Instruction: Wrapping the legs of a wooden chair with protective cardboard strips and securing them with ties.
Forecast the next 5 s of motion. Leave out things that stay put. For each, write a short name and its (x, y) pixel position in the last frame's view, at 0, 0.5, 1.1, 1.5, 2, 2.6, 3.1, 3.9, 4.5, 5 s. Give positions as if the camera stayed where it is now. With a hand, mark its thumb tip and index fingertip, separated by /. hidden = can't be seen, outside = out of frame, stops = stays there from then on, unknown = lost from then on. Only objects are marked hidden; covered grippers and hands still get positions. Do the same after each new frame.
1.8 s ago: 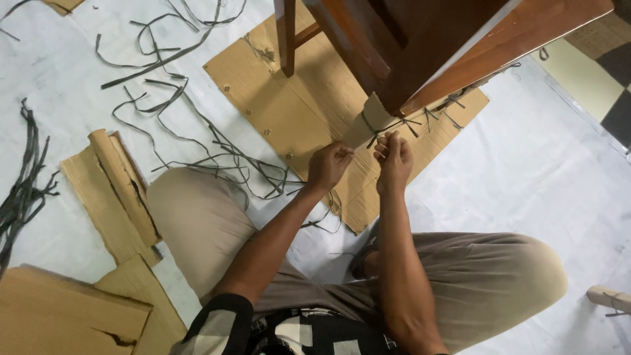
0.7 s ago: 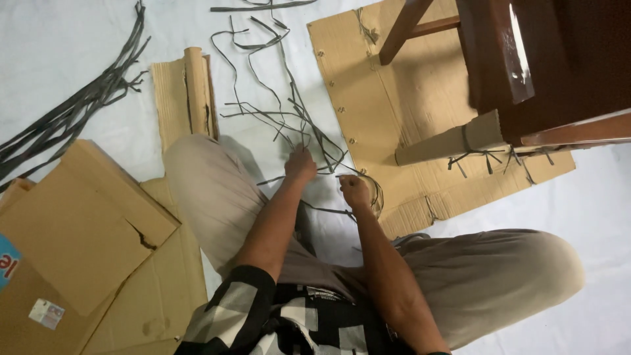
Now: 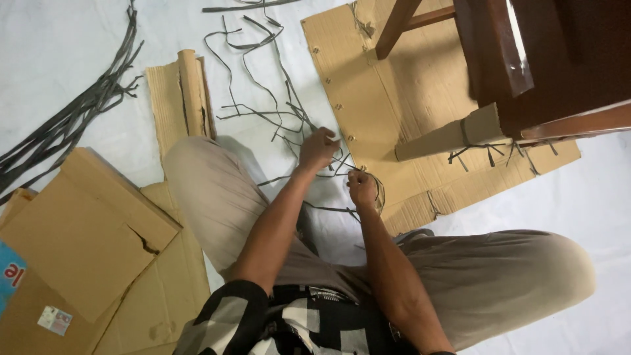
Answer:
dark tie strip: (349, 167) (345, 168) (354, 169) (369, 160) (418, 174) (434, 124) (431, 139) (434, 150) (435, 152) (437, 155)
left hand: (340, 141)/(331, 137) (320, 152)/(316, 146) (349, 172)/(349, 174) (354, 208)/(359, 207) (373, 189)/(376, 184) (437, 135)/(460, 118) (421, 137)/(422, 138) (426, 146)/(424, 146) (430, 152)/(428, 149) (433, 153)/(427, 151)
right hand: (350, 173)/(348, 176) (348, 174)/(346, 176) (356, 173)/(353, 173) (380, 163)/(373, 165) (436, 188)/(433, 192) (446, 148)/(444, 153) (454, 152)/(447, 156) (445, 162)/(440, 160) (450, 162)/(445, 165) (446, 165)/(440, 170)

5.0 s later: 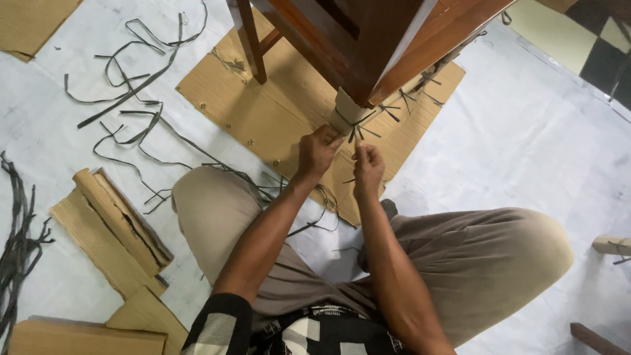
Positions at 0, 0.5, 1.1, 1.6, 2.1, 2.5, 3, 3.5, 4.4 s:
dark tie strip: (348, 138) (340, 145) (339, 147) (339, 145) (338, 146) (340, 147) (338, 143) stops
left hand: (343, 139)/(338, 139) (337, 144)/(334, 145) (340, 152)/(337, 148) (340, 152)/(337, 146) (336, 151)/(335, 146) (336, 151)/(336, 150) (339, 147)/(337, 151) (333, 146)/(333, 149) (335, 138)/(333, 139)
right hand: (361, 142)/(360, 148) (337, 152)/(338, 154) (339, 164)/(333, 161) (339, 157)/(342, 152) (347, 163)/(343, 156) (352, 164)/(346, 161) (344, 158)/(340, 152) (342, 149)/(341, 147) (338, 146)/(338, 152)

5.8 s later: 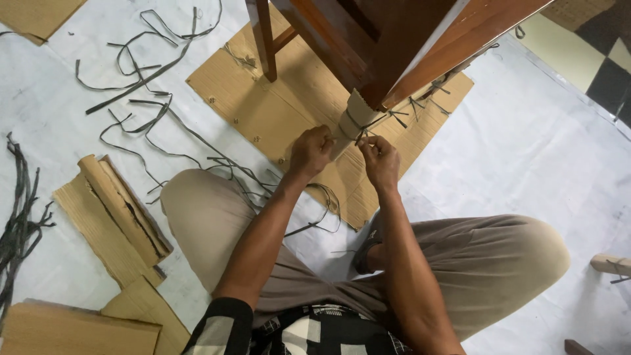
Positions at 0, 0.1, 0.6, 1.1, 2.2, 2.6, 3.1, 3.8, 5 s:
left hand: (332, 140)/(329, 143) (333, 139)/(330, 143) (335, 136)/(332, 141) (342, 143)/(340, 142) (339, 135)/(338, 132) (348, 142)/(342, 135) (351, 149)/(351, 139) (347, 147)/(353, 138) (352, 145)/(350, 144)
right hand: (361, 146)/(361, 145) (362, 144)/(363, 143) (370, 139)/(371, 138) (370, 144)/(368, 146) (361, 150)/(357, 143) (354, 155)/(351, 147) (349, 157)/(348, 155) stops

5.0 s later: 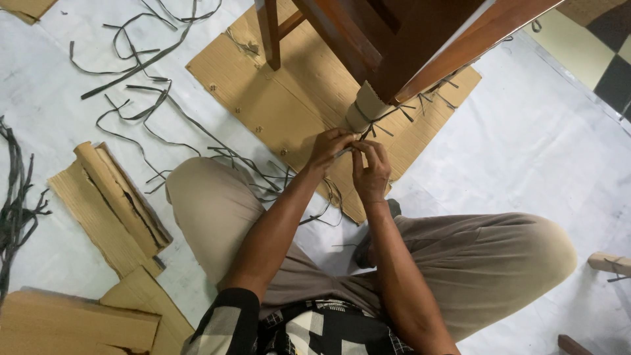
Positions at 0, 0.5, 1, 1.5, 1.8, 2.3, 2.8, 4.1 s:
dark tie strip: (354, 140) (354, 139) (355, 139) (355, 137) (355, 136) (356, 133) (355, 132) (360, 128)
right hand: (355, 147)/(352, 146) (357, 150)/(355, 150) (350, 152)/(348, 152) (358, 145)/(356, 144) (359, 138)/(361, 142) (360, 142)/(358, 139) (358, 138)/(357, 138) (384, 116)/(383, 121)

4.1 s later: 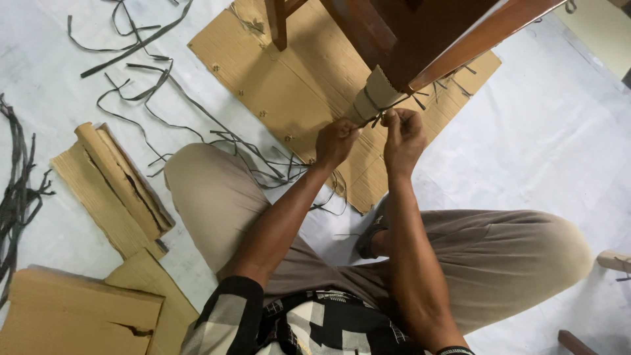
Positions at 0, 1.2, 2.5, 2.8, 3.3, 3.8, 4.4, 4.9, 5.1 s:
thin dark tie strip: hidden (295, 163) (331, 139) (365, 134) (374, 147) (342, 106) (352, 130) (357, 132) (355, 135)
left hand: (359, 133)/(357, 131) (281, 138)/(285, 137) (324, 132)/(326, 131) (333, 122)/(332, 117) (340, 126)/(360, 89) (331, 105)/(333, 96) (345, 127)/(342, 132) (352, 135)/(350, 130) (353, 135)/(352, 132)
right hand: (392, 109)/(390, 114) (301, 181)/(300, 173) (340, 153)/(341, 157) (378, 150)/(380, 159) (377, 119)/(372, 115) (372, 119)/(370, 120) (365, 137)/(360, 138) (371, 141)/(369, 137) (358, 146)/(355, 142)

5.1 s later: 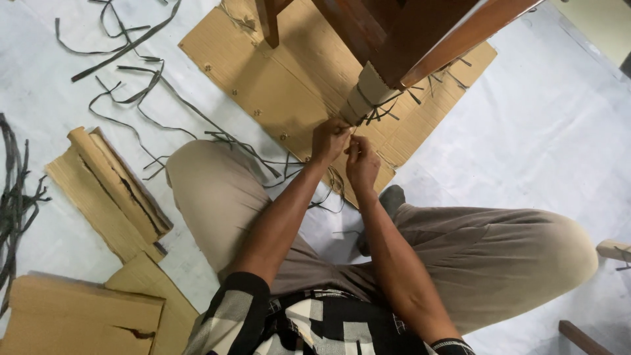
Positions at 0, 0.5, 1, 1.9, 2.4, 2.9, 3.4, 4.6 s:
left hand: (350, 132)/(349, 129) (347, 141)/(344, 139) (342, 148)/(340, 145) (340, 137)/(338, 138) (336, 127)/(344, 131) (342, 137)/(348, 133) (345, 127)/(337, 132) (342, 127)/(338, 129)
right hand: (355, 144)/(353, 140) (340, 152)/(338, 152) (345, 136)/(350, 135) (344, 140)/(344, 139) (351, 137)/(349, 139) (349, 137)/(347, 138) (360, 134)/(363, 135) (372, 126)/(376, 131)

